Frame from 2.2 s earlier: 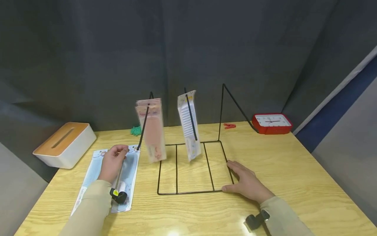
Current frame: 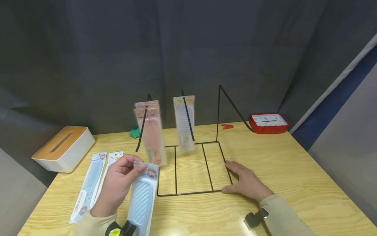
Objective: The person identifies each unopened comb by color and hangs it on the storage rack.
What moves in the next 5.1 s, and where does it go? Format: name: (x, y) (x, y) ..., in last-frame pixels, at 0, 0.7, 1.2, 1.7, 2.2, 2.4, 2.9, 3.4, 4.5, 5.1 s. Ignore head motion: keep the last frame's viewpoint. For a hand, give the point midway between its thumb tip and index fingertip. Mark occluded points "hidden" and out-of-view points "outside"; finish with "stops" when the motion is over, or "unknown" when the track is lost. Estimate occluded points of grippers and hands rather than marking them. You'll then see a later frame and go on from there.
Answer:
packaged blue fine-tooth comb: (142, 202) (191, 178) (198, 171) (199, 171) (197, 172) (199, 172) (199, 168) (194, 152) (186, 129) (185, 120)
left hand: (150, 163) (186, 143) (198, 139) (195, 138) (195, 138) (196, 138) (195, 137) (199, 138) (191, 149) (187, 148)

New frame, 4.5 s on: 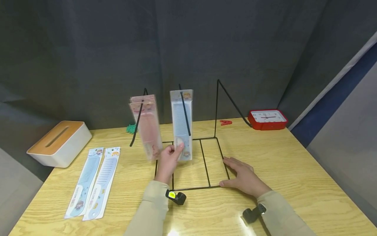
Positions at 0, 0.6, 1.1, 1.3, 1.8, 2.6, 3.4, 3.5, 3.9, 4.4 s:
packaged blue fine-tooth comb: (183, 125) (182, 116) (181, 120) stops
packaged pale blue wide-tooth comb: (103, 182) (103, 182) (103, 182) (103, 182) (107, 180) (114, 182) (117, 185) (117, 184) (112, 177) (84, 162)
left hand: (188, 146) (184, 144) (181, 160) (164, 164) (123, 154) (125, 167) (132, 167) (132, 168) (124, 162) (82, 142)

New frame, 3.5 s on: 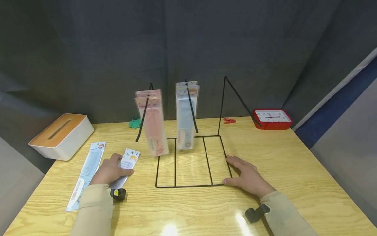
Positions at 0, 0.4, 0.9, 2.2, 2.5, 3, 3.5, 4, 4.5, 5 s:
packaged pale blue wide-tooth comb: (120, 180) (116, 173) (89, 156) (195, 180) (195, 179) (194, 177) (194, 172) (193, 169) (191, 144) (189, 126)
left hand: (134, 164) (127, 158) (86, 137) (199, 153) (198, 152) (198, 150) (197, 148) (197, 143) (195, 123) (191, 108)

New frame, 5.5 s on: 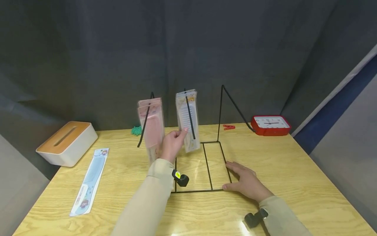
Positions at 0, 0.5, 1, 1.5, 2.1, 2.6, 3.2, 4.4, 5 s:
packaged blue fine-tooth comb: (91, 180) (91, 180) (91, 180) (96, 178) (98, 182) (106, 181) (104, 187) (159, 186) (170, 176)
left hand: (191, 131) (188, 160) (147, 165) (108, 155) (111, 167) (122, 163) (124, 164) (174, 160) (172, 147)

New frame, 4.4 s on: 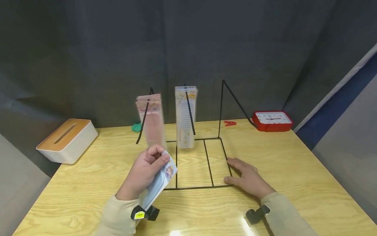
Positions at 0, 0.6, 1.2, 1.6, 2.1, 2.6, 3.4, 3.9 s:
packaged blue fine-tooth comb: (157, 184) (165, 176) (186, 173) (191, 166) (190, 165) (193, 153) (190, 137) (189, 132)
left hand: (174, 157) (171, 144) (188, 138) (195, 134) (193, 133) (200, 136) (197, 142) (194, 142)

